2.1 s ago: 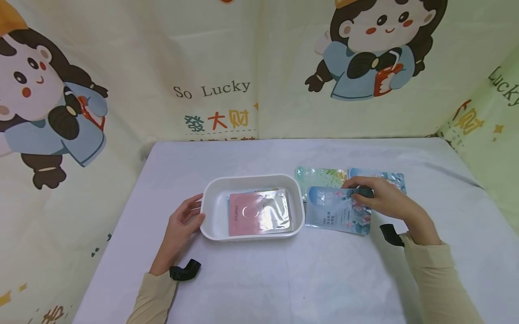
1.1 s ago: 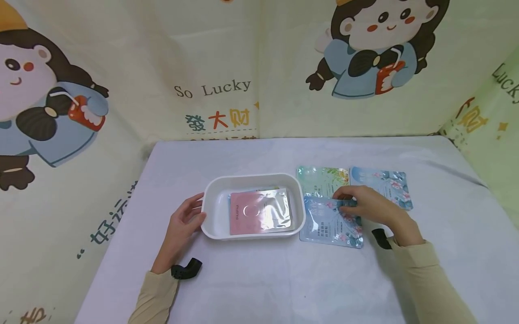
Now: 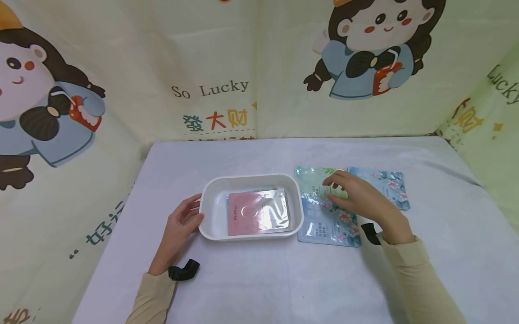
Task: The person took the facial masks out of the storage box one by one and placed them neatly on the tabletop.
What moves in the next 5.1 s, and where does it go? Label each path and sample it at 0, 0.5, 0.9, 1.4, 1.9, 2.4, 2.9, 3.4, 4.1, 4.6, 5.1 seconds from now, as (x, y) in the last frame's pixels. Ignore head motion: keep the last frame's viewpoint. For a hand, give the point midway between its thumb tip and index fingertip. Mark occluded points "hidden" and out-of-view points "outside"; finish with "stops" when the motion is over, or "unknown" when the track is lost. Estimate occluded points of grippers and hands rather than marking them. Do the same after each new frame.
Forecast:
right hand: (328, 194) (308, 190) (296, 189) (279, 193) (267, 196) (262, 200) (261, 203) (262, 204) (262, 205) (262, 199) (258, 197)

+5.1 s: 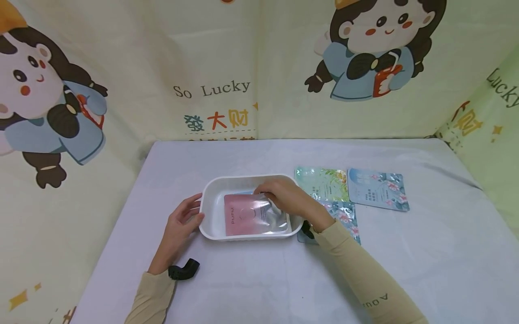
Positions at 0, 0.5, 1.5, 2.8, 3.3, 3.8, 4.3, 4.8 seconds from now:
pink and silver mask packet: (256, 214) (254, 214) (262, 207) (291, 193) (309, 192) (324, 194) (336, 197) (347, 203)
right hand: (259, 196) (258, 197) (270, 189) (301, 175) (320, 175) (336, 176) (346, 179) (358, 187)

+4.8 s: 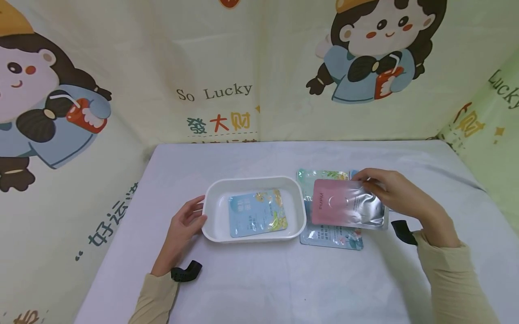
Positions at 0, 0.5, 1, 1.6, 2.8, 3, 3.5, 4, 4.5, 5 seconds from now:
pink and silver mask packet: (349, 204) (359, 211) (369, 215) (382, 222) (390, 229) stops
right hand: (360, 188) (371, 195) (379, 199) (390, 206) (396, 206) (389, 202) (364, 191) (338, 181) (313, 182) (294, 186)

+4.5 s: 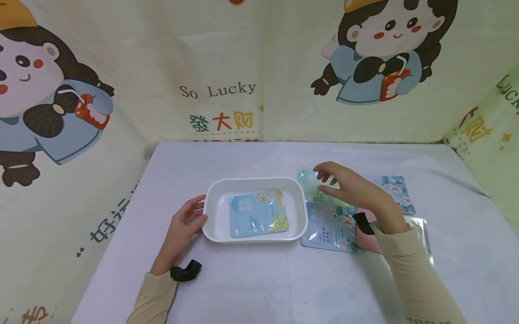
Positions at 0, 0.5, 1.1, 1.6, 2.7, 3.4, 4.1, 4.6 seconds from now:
right hand: (317, 183) (297, 187) (281, 192) (270, 199) (264, 212) (262, 213) (266, 207) (265, 203)

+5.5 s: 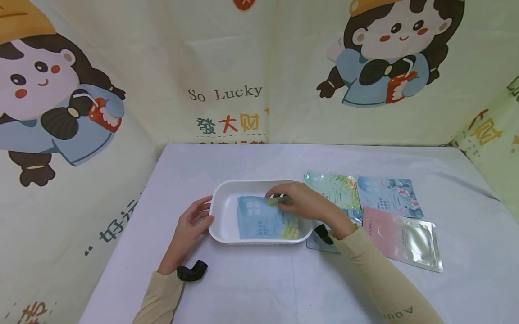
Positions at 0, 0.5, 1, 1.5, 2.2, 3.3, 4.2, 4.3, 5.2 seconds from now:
blue mask packet with yellow flowers: (268, 218) (271, 211) (276, 205) (285, 197) (306, 193) (332, 206) (349, 217) (351, 219) (344, 239)
right hand: (271, 204) (274, 198) (282, 192) (294, 185) (317, 181) (344, 191) (363, 201) (364, 203) (355, 225)

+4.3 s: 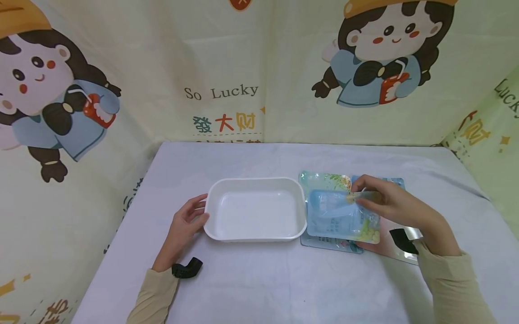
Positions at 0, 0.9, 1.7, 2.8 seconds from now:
blue mask packet with yellow flowers: (344, 216) (337, 236) (336, 262) (336, 270)
right hand: (357, 200) (348, 223) (340, 244) (343, 253)

